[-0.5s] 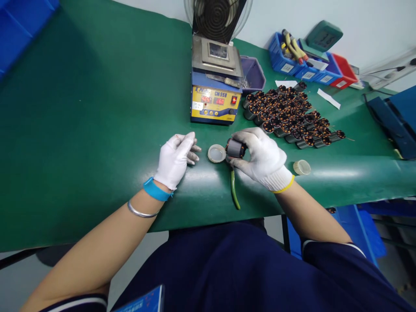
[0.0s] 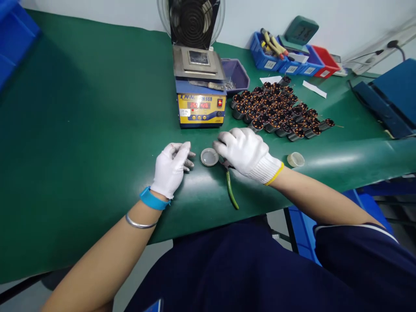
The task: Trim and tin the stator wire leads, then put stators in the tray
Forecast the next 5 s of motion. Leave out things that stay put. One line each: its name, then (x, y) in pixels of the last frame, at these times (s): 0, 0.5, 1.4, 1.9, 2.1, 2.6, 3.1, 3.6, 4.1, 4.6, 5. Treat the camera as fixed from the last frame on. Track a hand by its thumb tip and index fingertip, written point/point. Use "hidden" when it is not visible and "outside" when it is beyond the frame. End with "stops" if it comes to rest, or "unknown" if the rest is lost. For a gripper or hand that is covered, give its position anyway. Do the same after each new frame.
copper-wound motor stator: (226, 153) (213, 24) (228, 9) (379, 197) (361, 237) (352, 234) (342, 231) (333, 228) stops
copper-wound motor stator: (296, 134) (296, 134) (296, 134) (296, 134) (296, 134) (296, 134) (298, 146) (223, 167) (215, 163) (219, 188) (231, 193)
left hand: (192, 142)/(187, 149) (191, 139)/(185, 146) (194, 141)/(187, 147) (195, 148)/(190, 148) (196, 148)/(191, 149) (199, 149)/(192, 147) (195, 142)/(190, 145) (223, 177)/(219, 169) (220, 174)/(212, 153) (216, 164)/(222, 183) (230, 190)/(234, 182)
right hand: (220, 148)/(220, 147) (200, 15)/(203, 23) (207, 12)/(216, 29) (346, 192)/(359, 189) (352, 220)/(353, 225) (318, 168)/(343, 158) (288, 152)/(289, 148) (220, 181)/(222, 165) (228, 165)/(225, 162) (219, 186)/(218, 183) (223, 185)/(222, 190)

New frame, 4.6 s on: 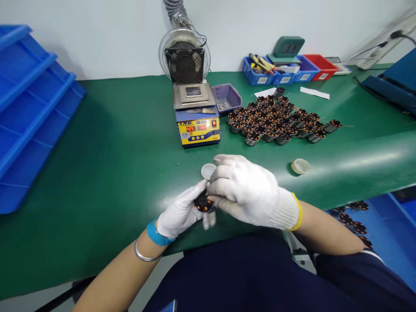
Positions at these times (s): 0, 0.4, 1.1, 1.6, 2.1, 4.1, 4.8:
copper-wound motor stator: (204, 201) (208, 207) (210, 200) (220, 190) (219, 177) (192, 62) (230, 60)
left hand: (203, 179)/(214, 195) (213, 202)/(226, 194) (214, 187)/(213, 194) (224, 192)/(215, 202) (216, 178)/(211, 189) (186, 158)/(184, 163) (188, 159)/(184, 163)
right hand: (206, 199)/(208, 196) (208, 198)/(210, 202) (222, 201)/(209, 183) (226, 192)/(220, 173) (221, 183)/(219, 165) (192, 68)/(203, 63) (209, 57)/(222, 69)

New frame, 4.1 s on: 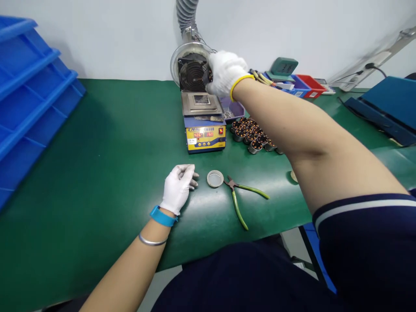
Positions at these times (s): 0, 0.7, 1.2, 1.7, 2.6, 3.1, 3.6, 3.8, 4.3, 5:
copper-wound motor stator: (209, 75) (245, 77) (313, 183) (359, 255) stops
copper-wound motor stator: (254, 147) (254, 147) (254, 147) (254, 147) (209, 195) (201, 193) (213, 203) (214, 192) (222, 197) (233, 192)
right hand: (206, 79)/(217, 76) (226, 71)/(235, 82) unknown

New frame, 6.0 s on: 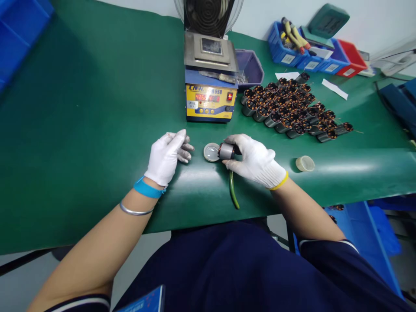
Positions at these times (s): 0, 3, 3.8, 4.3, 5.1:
copper-wound motor stator: (227, 152) (345, 238) (349, 237) (354, 236) (354, 236)
copper-wound motor stator: (295, 132) (295, 132) (300, 131) (277, 141) (197, 176)
left hand: (187, 129)/(183, 140) (197, 143)/(192, 140) (206, 143)/(197, 142) unknown
right hand: (227, 161)/(224, 142) (329, 226)/(325, 234) (292, 136)/(294, 132) (213, 188)/(212, 156) (224, 178)/(221, 171)

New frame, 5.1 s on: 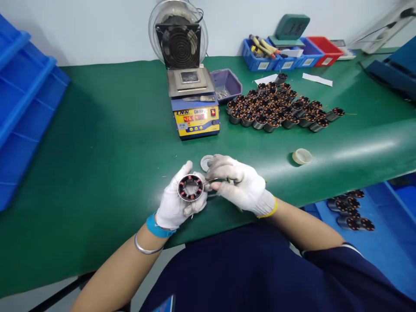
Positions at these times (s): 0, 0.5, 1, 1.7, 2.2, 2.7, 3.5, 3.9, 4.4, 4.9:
copper-wound motor stator: (190, 189) (204, 189) (213, 194) (201, 174) (207, 188) (220, 189) (228, 171) (221, 162) (219, 158) (219, 119)
left hand: (192, 162)/(205, 189) (191, 170)/(193, 185) (211, 188)/(220, 185) (202, 179)/(201, 160) (215, 188)/(215, 162) (196, 179)/(198, 167) (172, 151)/(176, 166) (176, 146)/(175, 158) (182, 147)/(180, 156) (188, 150)/(185, 156)
right hand: (213, 187)/(210, 181) (209, 184)/(207, 187) (224, 188)/(221, 194) (216, 193)/(219, 178) (209, 191)/(203, 170) (224, 193)/(216, 176) (227, 179)/(222, 159) (223, 170)/(216, 153) (221, 158)/(213, 150) (216, 107)/(210, 104)

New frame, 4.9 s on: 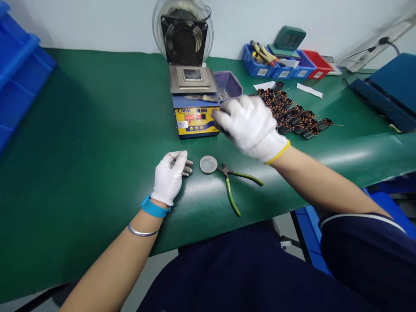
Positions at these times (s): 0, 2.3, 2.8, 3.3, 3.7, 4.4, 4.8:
copper-wound motor stator: (223, 120) (349, 231) (350, 225) stops
copper-wound motor stator: (269, 130) (269, 130) (271, 126) (254, 145) (189, 177) (200, 183) (208, 187)
right hand: (221, 107)/(214, 104) (337, 224)/(346, 227) (266, 136)/(272, 121) (252, 153)/(257, 148) (225, 186)/(220, 182) (228, 170)/(229, 173) (214, 176)/(216, 181)

